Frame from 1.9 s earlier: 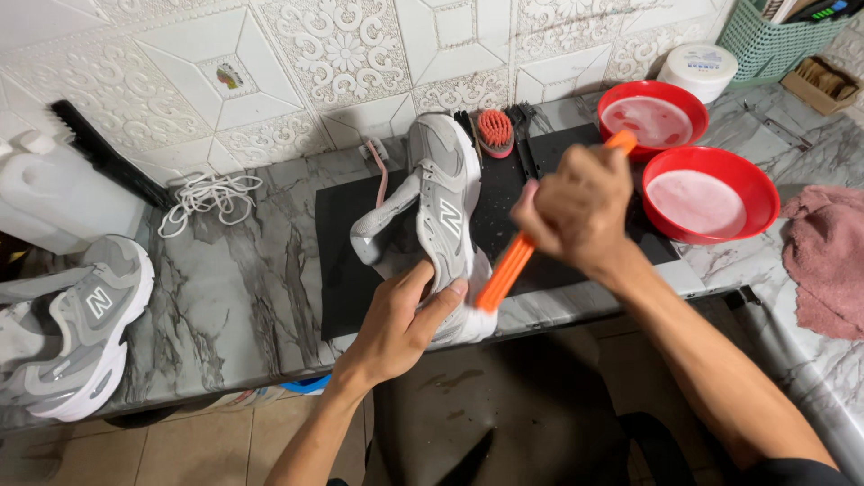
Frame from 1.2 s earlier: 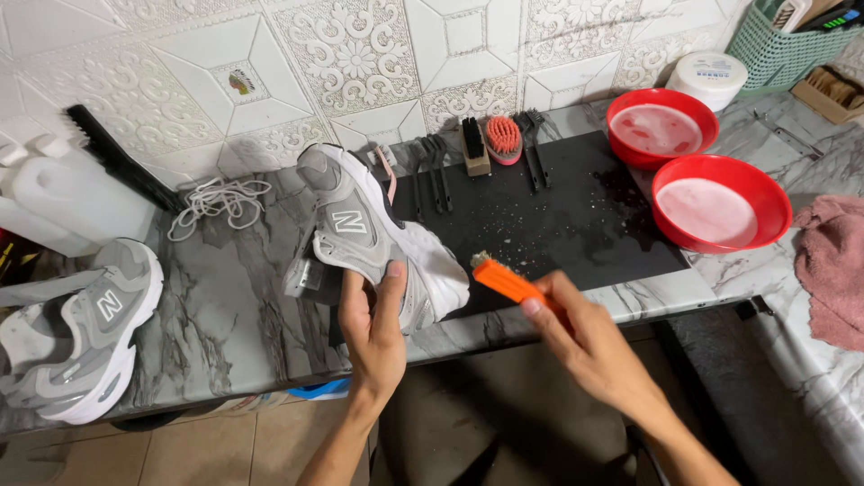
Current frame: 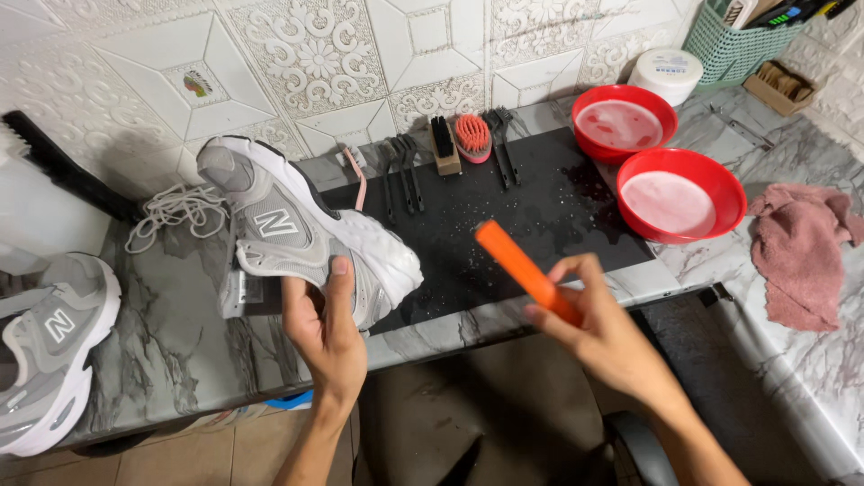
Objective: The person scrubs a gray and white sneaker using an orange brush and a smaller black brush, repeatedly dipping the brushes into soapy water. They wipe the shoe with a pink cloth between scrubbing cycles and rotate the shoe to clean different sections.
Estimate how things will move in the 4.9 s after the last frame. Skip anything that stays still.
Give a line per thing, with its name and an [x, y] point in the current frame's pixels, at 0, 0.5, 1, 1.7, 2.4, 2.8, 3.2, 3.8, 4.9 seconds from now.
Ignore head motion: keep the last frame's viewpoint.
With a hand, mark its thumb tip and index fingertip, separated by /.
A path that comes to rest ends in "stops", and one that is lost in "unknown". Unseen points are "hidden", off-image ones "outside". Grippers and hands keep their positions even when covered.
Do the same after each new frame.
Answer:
gray and white sneaker: [308, 236] [341, 238] [335, 232] [336, 221] [339, 218] [347, 227] [354, 218] [384, 231] [390, 223]
orange long-handled brush: [537, 283] [705, 202] [713, 201] [470, 295] [464, 285] [636, 210] [706, 208] [584, 241] [513, 272]
left hand: [339, 272]/[315, 236] [381, 276]/[341, 214] [363, 264]/[340, 205] [389, 284]/[366, 239] [389, 270]/[356, 210] [382, 271]/[339, 211] [388, 264]/[322, 193] [430, 262]/[376, 190] [447, 266]/[405, 206]
right hand: [534, 319]/[556, 296] [720, 239]/[722, 212] [723, 225]/[730, 211] [481, 321]/[495, 348] [472, 308]/[491, 337] [634, 253]/[653, 220] [707, 227]/[721, 221] [556, 219]/[596, 247] [496, 243]/[515, 282]

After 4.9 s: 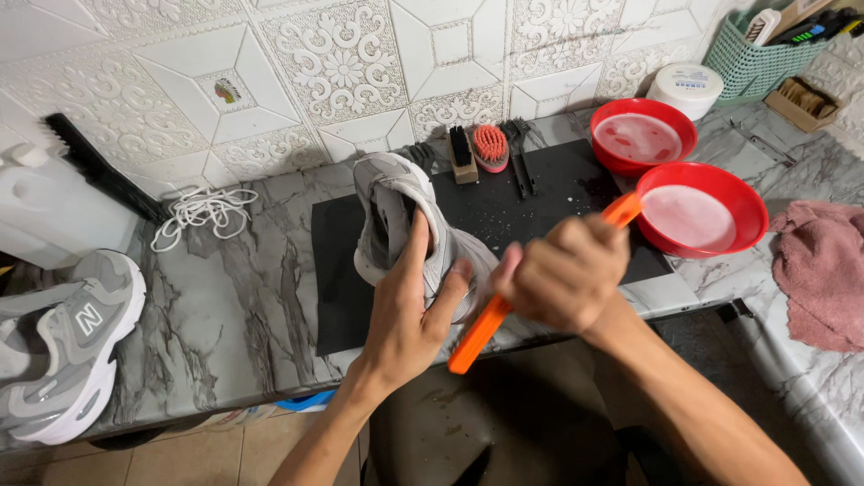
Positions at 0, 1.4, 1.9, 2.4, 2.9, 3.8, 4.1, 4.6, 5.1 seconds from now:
gray and white sneaker: [412, 229] [353, 235] [395, 242] [399, 243] [402, 247] [401, 245] [397, 243] [396, 243] [389, 255]
orange long-handled brush: [533, 281] [740, 209] [661, 218] [554, 259] [551, 257] [531, 283] [549, 256] [539, 265] [613, 167]
left hand: [466, 274]/[426, 213] [345, 268]/[281, 184] [423, 279]/[380, 244] [467, 304]/[442, 271] [471, 306]/[445, 284] [459, 308]/[437, 303] [458, 315]/[419, 303] [456, 316]/[429, 315] [425, 299]/[369, 299]
right hand: [517, 251]/[534, 291] [749, 234]/[758, 223] [674, 247]/[675, 226] [546, 295]/[566, 248] [544, 291]/[564, 243] [517, 319]/[527, 273] [534, 287]/[550, 248] [520, 294]/[545, 261] [607, 181]/[624, 165]

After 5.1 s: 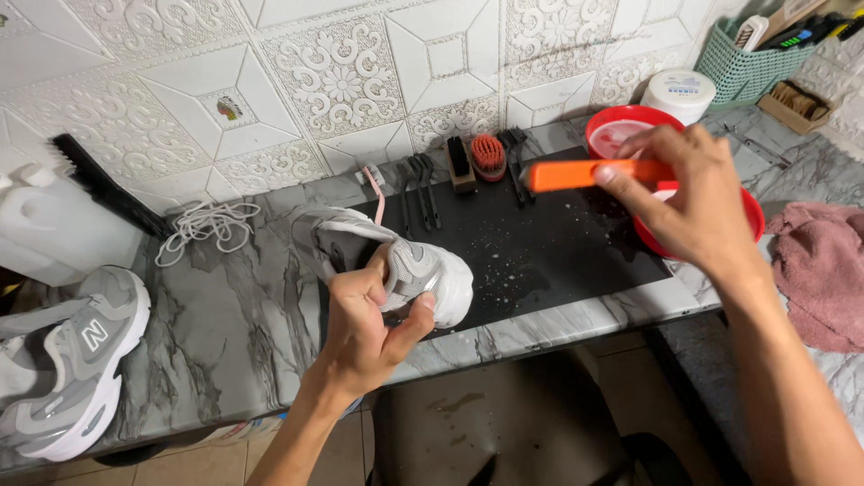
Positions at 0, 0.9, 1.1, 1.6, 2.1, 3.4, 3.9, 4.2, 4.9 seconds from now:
gray and white sneaker: [389, 263] [378, 263] [382, 263] [389, 259] [412, 276] [406, 281] [405, 276] stops
orange long-handled brush: [607, 173] [696, 147] [739, 190] [713, 198] [558, 277] [540, 318] [537, 315] [538, 316] [571, 265]
left hand: [425, 306]/[370, 307] [405, 293]/[353, 295] [398, 286]/[346, 289] [407, 279]/[357, 273] [462, 317]/[422, 299] [466, 319]/[429, 309] [463, 318]/[424, 309] [464, 324]/[430, 317] [459, 319]/[423, 316]
right hand: [602, 187]/[618, 171] [713, 171]/[714, 167] [759, 209]/[776, 214] [741, 236]/[742, 206] [531, 234]/[569, 277] [520, 295]/[543, 329] [514, 291]/[538, 327] [515, 294]/[536, 328] [571, 225]/[588, 268]

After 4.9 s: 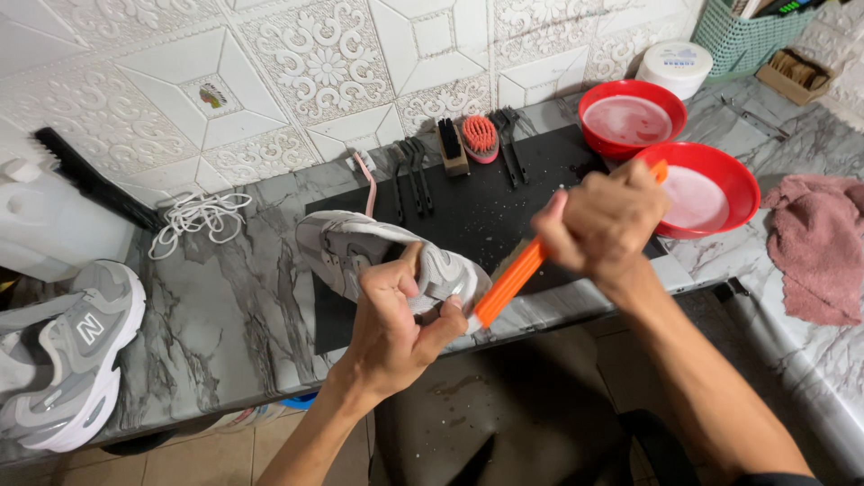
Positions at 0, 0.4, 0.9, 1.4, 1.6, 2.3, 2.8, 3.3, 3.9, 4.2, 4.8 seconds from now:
gray and white sneaker: [391, 257] [383, 254] [382, 255] [378, 260] [389, 262] [402, 268] [419, 238] [415, 240] [390, 280] [422, 271] [424, 272]
orange long-handled brush: [556, 240] [529, 277] [524, 284] [511, 296] [554, 219] [624, 120] [552, 229] [567, 242] stops
pink cloth: [815, 244] [815, 244] [815, 244] [815, 244] [815, 244] [815, 244] [815, 244] [839, 240] [560, 357] [631, 427] [599, 373]
left hand: [448, 299]/[410, 297] [447, 299]/[411, 296] [448, 292]/[414, 290] [432, 291]/[391, 293] [409, 286]/[352, 284] [410, 259]/[373, 227] [424, 272]/[391, 236] [436, 282]/[408, 256] [430, 325]/[398, 328] [433, 339]/[388, 344] [453, 344]/[456, 313]
right hand: [558, 201]/[577, 244] [520, 248]/[544, 286] [509, 262]/[532, 300] [500, 268]/[521, 307] [571, 176]/[587, 234] [633, 156]/[636, 133] [570, 246]/[575, 230] [818, 254]/[833, 288] [474, 338]/[491, 300] [523, 318]/[522, 299] [519, 340]/[549, 318]

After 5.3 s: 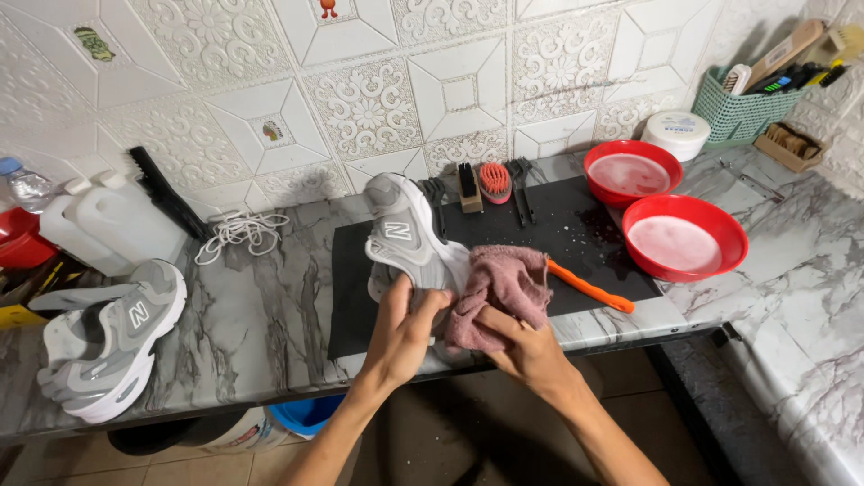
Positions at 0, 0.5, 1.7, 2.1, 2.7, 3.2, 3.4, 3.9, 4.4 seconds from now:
gray and white sneaker: [412, 246] [418, 230] [437, 220] [420, 205] [395, 200] [400, 209] [401, 203] [398, 209] [377, 209]
pink cloth: [499, 290] [512, 255] [480, 278] [465, 254] [443, 256] [441, 246] [440, 236] [450, 227] [468, 271]
left hand: [445, 301]/[438, 307] [445, 304]/[429, 320] [448, 309]/[415, 322] [445, 290]/[427, 308] [421, 274]/[400, 296] [431, 286]/[405, 300] [426, 276]/[423, 299] [433, 277]/[428, 302] [402, 264]/[371, 290]
right hand: [479, 339]/[474, 313] [494, 283]/[502, 264] [466, 332]/[482, 289] [469, 306]/[470, 262] [449, 316]/[441, 276] [455, 287]/[446, 244] [453, 291]/[443, 260] [464, 266]/[452, 234] [508, 294]/[492, 269]

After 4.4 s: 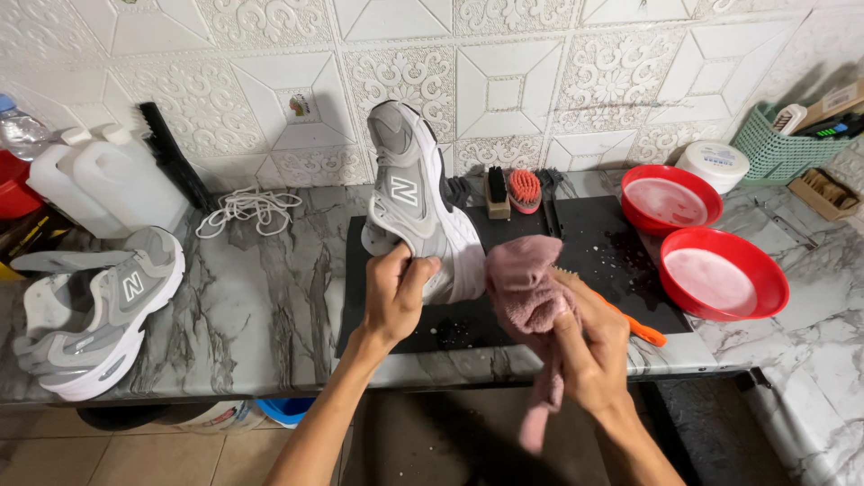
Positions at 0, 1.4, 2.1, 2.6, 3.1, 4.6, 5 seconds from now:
gray and white sneaker: [416, 205] [440, 235] [453, 255] [461, 254] [448, 245] [433, 276] [434, 278]
orange long-handled brush: [621, 317] [621, 317] [621, 317] [621, 317] [621, 317] [703, 196] [733, 214]
pink cloth: [527, 290] [523, 246] [515, 286] [561, 270] [806, 282] [846, 314] [846, 314]
left hand: [434, 267]/[399, 291] [442, 240]/[427, 270] [446, 246]/[438, 266] [445, 251]/[432, 276] [458, 313]/[454, 249] [454, 242]/[432, 252] [451, 237]/[431, 249]
right hand: [561, 318]/[538, 287] [496, 335]/[489, 303] [528, 296]/[500, 268] [576, 271]/[565, 244] [816, 285]/[766, 347] [724, 199]/[725, 202] [762, 226]/[757, 224]

